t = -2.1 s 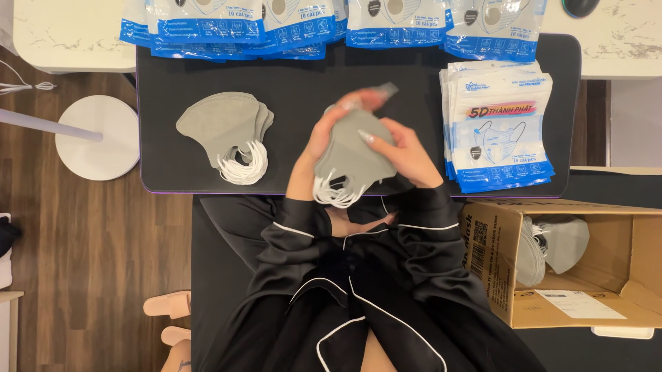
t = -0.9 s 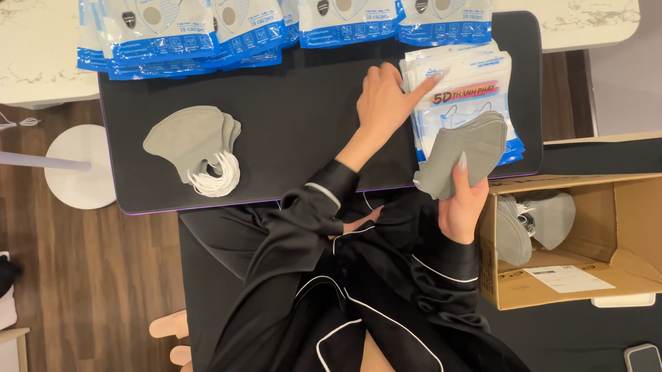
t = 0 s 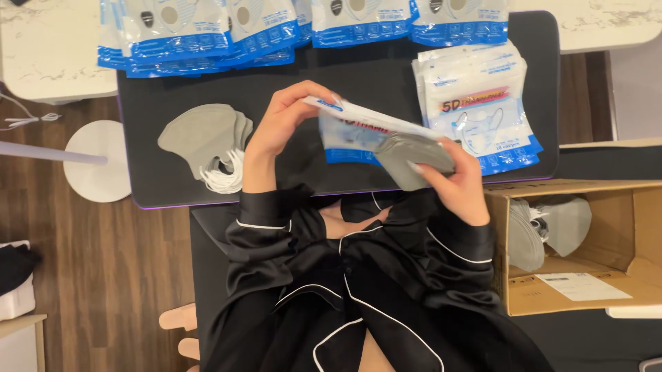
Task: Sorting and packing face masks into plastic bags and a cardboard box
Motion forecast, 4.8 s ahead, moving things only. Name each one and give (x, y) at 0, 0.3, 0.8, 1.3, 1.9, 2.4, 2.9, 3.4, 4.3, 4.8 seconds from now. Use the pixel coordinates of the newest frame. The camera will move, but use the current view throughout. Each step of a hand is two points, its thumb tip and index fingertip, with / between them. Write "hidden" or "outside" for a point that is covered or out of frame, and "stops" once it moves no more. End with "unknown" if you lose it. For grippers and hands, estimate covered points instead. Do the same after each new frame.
stack of gray face masks: (414, 159) (374, 154) (392, 157) (410, 146) (440, 132) (425, 146) (360, 181) (347, 177) (365, 154) (357, 136)
blue and white plastic mask bag: (364, 129) (408, 104) (341, 104) (331, 107) (314, 106) (324, 95) (333, 84) (338, 105) (322, 110) (303, 82)
left hand: (320, 101)/(336, 99) (301, 99)/(326, 126) (309, 116)/(319, 102) (306, 123)/(314, 104) (303, 121)/(305, 105) (311, 109)/(313, 96) (336, 113)/(326, 95) (334, 119)/(339, 111) (332, 153)/(330, 141) (353, 134)/(327, 106)
right hand: (413, 168)/(426, 146) (407, 153)/(400, 157) (404, 145)/(403, 150) (419, 147)/(419, 141) (442, 139)/(453, 132) (425, 152)/(442, 145) (363, 188)/(364, 175) (360, 186)/(360, 173) (380, 163)/(374, 145) (364, 168)/(354, 133)

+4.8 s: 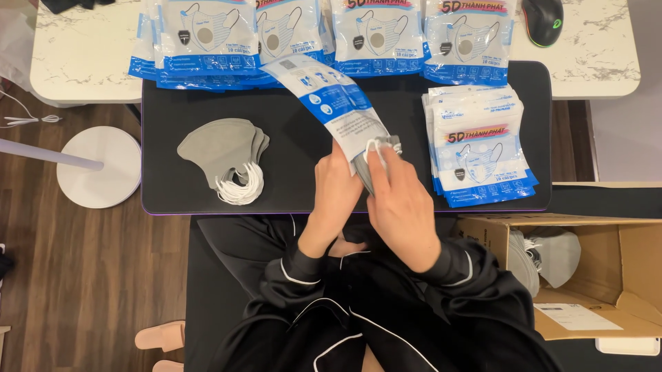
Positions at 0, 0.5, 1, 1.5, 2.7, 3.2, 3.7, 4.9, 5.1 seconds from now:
blue and white plastic mask bag: (333, 105) (340, 118) (350, 116) (355, 145) (363, 193) (349, 206) (347, 211) (575, 99) (598, 87)
left hand: (371, 155)/(347, 128) (347, 153)/(342, 119) (374, 148)/(354, 117) (366, 182)/(357, 157) (366, 191)/(352, 192) (356, 204)/(352, 199) (351, 195)/(346, 194) (287, 159)/(305, 127) (310, 162)/(326, 140)
right hand: (378, 187)/(373, 154) (379, 160)/(369, 147) (372, 154)/(376, 144) (391, 169)/(379, 167) (377, 194)/(387, 198) (361, 204)/(386, 210) (362, 196)/(385, 207) unknown

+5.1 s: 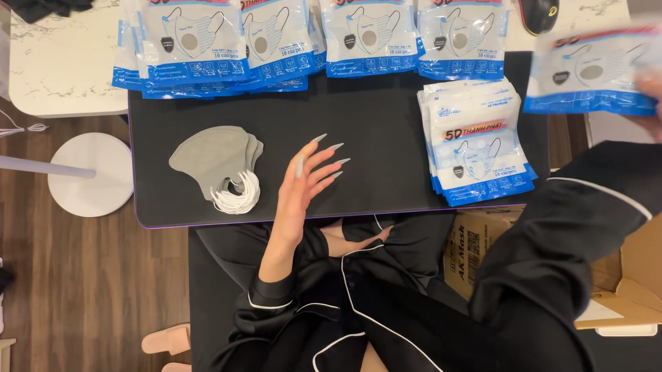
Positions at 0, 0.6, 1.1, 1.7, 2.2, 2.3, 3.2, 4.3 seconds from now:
blue and white plastic mask bag: (592, 70) (545, 36) (535, 41) stops
left hand: (302, 168)/(318, 143) (296, 157)/(308, 139) (306, 154)/(313, 134) (190, 155)/(158, 173) (183, 165)/(176, 176) (168, 172)/(177, 192) (204, 162)/(154, 164) (204, 165)/(155, 169)
right hand: (648, 83)/(656, 75) (564, 51)/(567, 40) (550, 47)/(572, 40) (550, 58)/(558, 33) (364, 172)/(360, 140) (359, 175)/(353, 143) (604, 262)/(619, 262) (536, 239)/(568, 230)

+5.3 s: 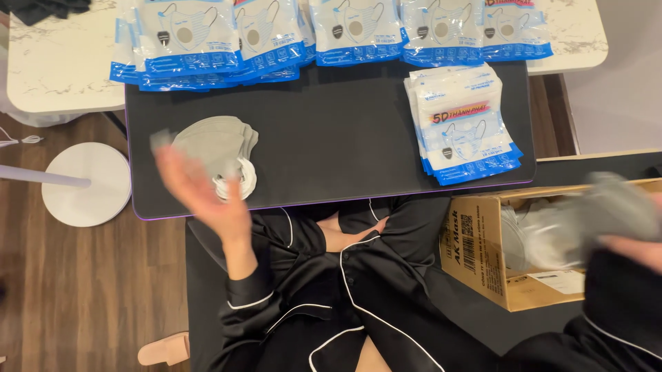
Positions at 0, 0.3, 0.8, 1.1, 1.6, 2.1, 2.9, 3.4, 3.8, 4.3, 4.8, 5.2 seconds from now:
thick stack of gray face masks: (595, 219) (423, 237) (344, 210) (239, 187) (190, 150) (202, 138) stops
gray face mask: hidden hidden hidden hidden hidden (199, 141) (335, 132) (332, 88) (331, 93) (330, 97) stops
gray face mask: hidden hidden hidden hidden hidden hidden (201, 138) (201, 138) (201, 138) (190, 139) stops
left hand: (231, 169)/(171, 155) (385, 247)/(374, 170) (348, 190)/(326, 164) (234, 178)/(186, 163) (205, 164)/(163, 160) (178, 137)/(161, 155) (298, 127)/(302, 124) (312, 113)/(284, 95) (157, 134)/(129, 167) (169, 157)/(166, 166) (154, 163)/(149, 159) (174, 150)/(156, 151)
right hand: (605, 242)/(624, 203) (445, 244)/(432, 215) (348, 211)/(340, 158) (275, 175)/(269, 150) (219, 140)/(223, 103) (301, 132)/(306, 115) (382, 118)/(347, 110) (339, 79)/(336, 78) (342, 89)/(334, 82) (338, 89)/(335, 89) stops

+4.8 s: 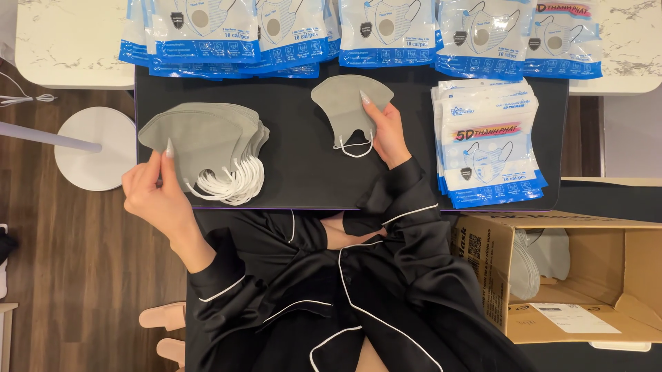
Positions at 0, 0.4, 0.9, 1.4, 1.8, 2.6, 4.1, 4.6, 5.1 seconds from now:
gray face mask: (193, 139) (197, 138) (271, 154) (351, 103) (356, 101) (350, 103) (350, 103) hidden hidden
gray face mask: hidden hidden hidden (214, 133) (214, 133) (211, 133) (267, 149) (354, 101) (353, 103)
left hand: (164, 153)/(158, 149) (184, 141)/(166, 142) (226, 153)/(216, 149) (329, 112)/(300, 89) (341, 113)/(307, 87) (207, 137)/(172, 151) (231, 146)/(230, 158) (336, 99)/(323, 83) (333, 105)/(318, 86)

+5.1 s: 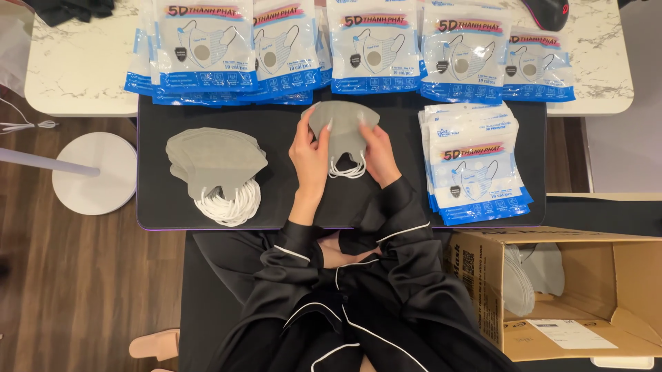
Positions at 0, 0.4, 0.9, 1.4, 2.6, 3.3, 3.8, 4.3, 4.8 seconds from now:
gray face mask: (216, 157) (216, 157) (212, 155) (202, 163) (258, 150) (343, 124) stops
gray face mask: hidden hidden hidden hidden hidden (215, 155) (215, 155) (212, 154) (198, 160)
left hand: (325, 128)/(311, 111) (250, 155)/(225, 148) (195, 153)/(177, 171) (166, 163)/(164, 171) (235, 146)/(184, 135) (320, 126)/(313, 112) (201, 145)/(168, 161) (192, 160)/(184, 173) (167, 167)/(158, 163)
right hand: (360, 123)/(353, 115) (356, 122)/(351, 117) (354, 122)/(350, 116) (355, 117)/(349, 111) (354, 120)/(348, 115) (388, 106)/(357, 103) (351, 123)/(349, 115) stops

